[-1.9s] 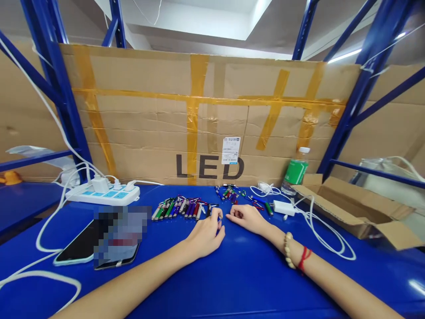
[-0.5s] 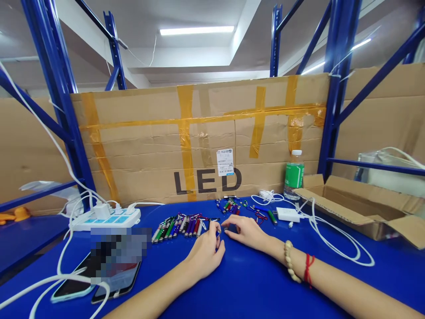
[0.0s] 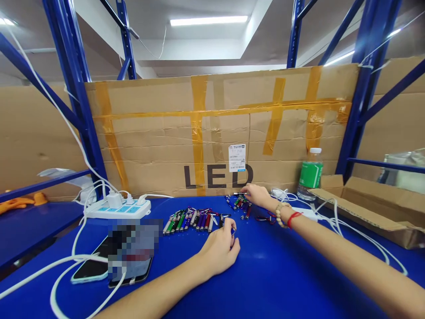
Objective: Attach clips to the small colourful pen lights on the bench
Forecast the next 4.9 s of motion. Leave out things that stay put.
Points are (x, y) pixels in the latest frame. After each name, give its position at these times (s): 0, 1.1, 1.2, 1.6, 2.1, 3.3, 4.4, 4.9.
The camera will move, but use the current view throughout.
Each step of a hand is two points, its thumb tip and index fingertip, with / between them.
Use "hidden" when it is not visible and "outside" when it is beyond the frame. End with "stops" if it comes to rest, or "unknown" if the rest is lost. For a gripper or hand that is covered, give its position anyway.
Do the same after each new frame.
blue pen light: (232, 237) (231, 226) (230, 225) (231, 227) (233, 229) (234, 229) (238, 234) (238, 236)
small metal clip: (240, 192) (238, 221) (237, 220) (235, 223) (237, 227) (239, 227) (242, 233) (243, 235)
left hand: (235, 240)/(238, 233) (236, 229)/(236, 228) (235, 227)/(235, 227) (236, 229)/(237, 226) (235, 232)/(238, 232) (237, 232)/(239, 233) (239, 234)/(241, 245) (241, 236)/(240, 248)
right hand: (245, 196)/(241, 194) (239, 219)/(233, 216) (239, 221)/(233, 218) (238, 224)/(233, 222) (239, 231)/(236, 230) (240, 231)/(239, 230) (244, 239)/(244, 239) (242, 240)/(249, 241)

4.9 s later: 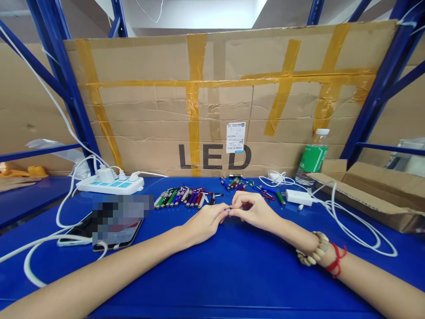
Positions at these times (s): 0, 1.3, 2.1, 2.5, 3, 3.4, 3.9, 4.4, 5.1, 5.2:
blue pen light: (226, 211) (222, 204) stops
small metal clip: (230, 210) hidden hidden (226, 199) (225, 201) (225, 201) hidden hidden hidden hidden
left hand: (228, 211)/(226, 222) (224, 206)/(231, 207) (221, 202)/(228, 201) (223, 202)/(229, 196) (222, 203)/(228, 200) stops
right hand: (228, 214)/(237, 216) (225, 203)/(235, 209) (226, 199)/(229, 205) (227, 198)/(229, 204) (226, 200)/(229, 207) (225, 202)/(228, 208) (225, 203)/(229, 209) (225, 203)/(231, 210) (225, 202)/(233, 217) (225, 203)/(232, 218)

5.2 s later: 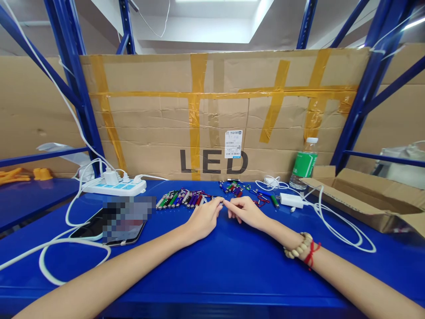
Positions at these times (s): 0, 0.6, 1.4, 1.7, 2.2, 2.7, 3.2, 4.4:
right hand: (223, 203)/(230, 218) (223, 204)/(228, 222) (225, 205)/(229, 224) (225, 206)/(229, 225) (224, 206)/(230, 209) (224, 204)/(222, 202) stops

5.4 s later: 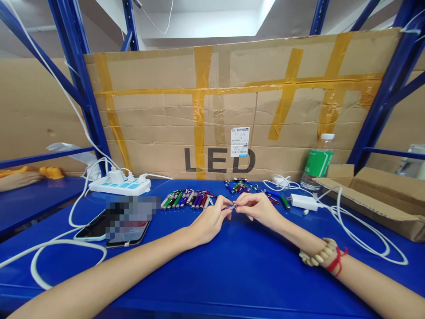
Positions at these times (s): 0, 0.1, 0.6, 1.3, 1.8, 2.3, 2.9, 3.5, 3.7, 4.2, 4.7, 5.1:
left hand: (229, 209)/(233, 208) (230, 211)/(232, 211) (231, 216)/(231, 218) (231, 210)/(232, 211) (231, 209)/(239, 205) (227, 204)/(232, 202) (229, 207)/(236, 202) (228, 206)/(236, 200) (229, 207)/(236, 202) (228, 208)/(233, 206) (227, 206)/(230, 211) (227, 208)/(229, 214)
right hand: (235, 210)/(235, 208) (235, 212)/(236, 211) (234, 217)/(241, 217) (231, 212)/(237, 213) (231, 207)/(239, 213) (231, 201)/(234, 208) (231, 203)/(234, 209) (232, 204)/(234, 209) (232, 206)/(234, 211) (230, 207)/(233, 212) (231, 207)/(230, 203) (233, 209)/(234, 209)

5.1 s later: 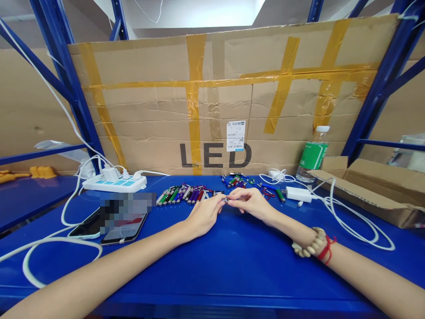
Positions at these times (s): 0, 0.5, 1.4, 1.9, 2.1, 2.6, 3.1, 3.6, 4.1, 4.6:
blue pen light: (224, 200) (226, 205) (227, 211) (225, 205) (224, 204) (222, 201) (225, 202) (228, 211) (226, 207) (224, 204)
small metal clip: (227, 200) (229, 204) (230, 210) (228, 204) (227, 202) (227, 198) (229, 200) (232, 211) (230, 206) (229, 201)
left hand: (223, 202)/(225, 208) (227, 208)/(232, 208) (227, 213)/(232, 217) (226, 207)/(231, 210) (226, 206)/(230, 209) (226, 204)/(231, 203) (225, 203)/(227, 211) (228, 212)/(231, 218) (229, 209)/(234, 209) (227, 206)/(230, 210)
right hand: (228, 203)/(229, 203) (229, 207)/(234, 209) (229, 213)/(239, 215) (227, 207)/(236, 209) (227, 206)/(234, 207) (227, 198)/(229, 202) (229, 203)/(235, 204) (231, 216)/(242, 215) (229, 209)/(240, 211) (229, 205)/(232, 206)

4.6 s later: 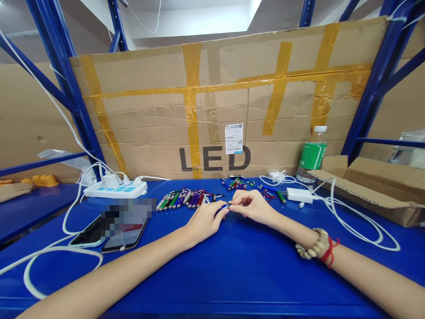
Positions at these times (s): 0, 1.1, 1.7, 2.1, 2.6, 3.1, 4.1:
left hand: (227, 209)/(230, 214) (226, 205)/(229, 207) (226, 211)/(228, 218) (226, 213)/(232, 214) (225, 209)/(234, 204) (222, 206)/(229, 209) (225, 205)/(229, 195)
right hand: (229, 209)/(232, 209) (229, 204)/(229, 204) (230, 211)/(235, 212) (229, 214)/(239, 216) (226, 206)/(235, 211) (225, 209)/(232, 210) (228, 198)/(229, 200)

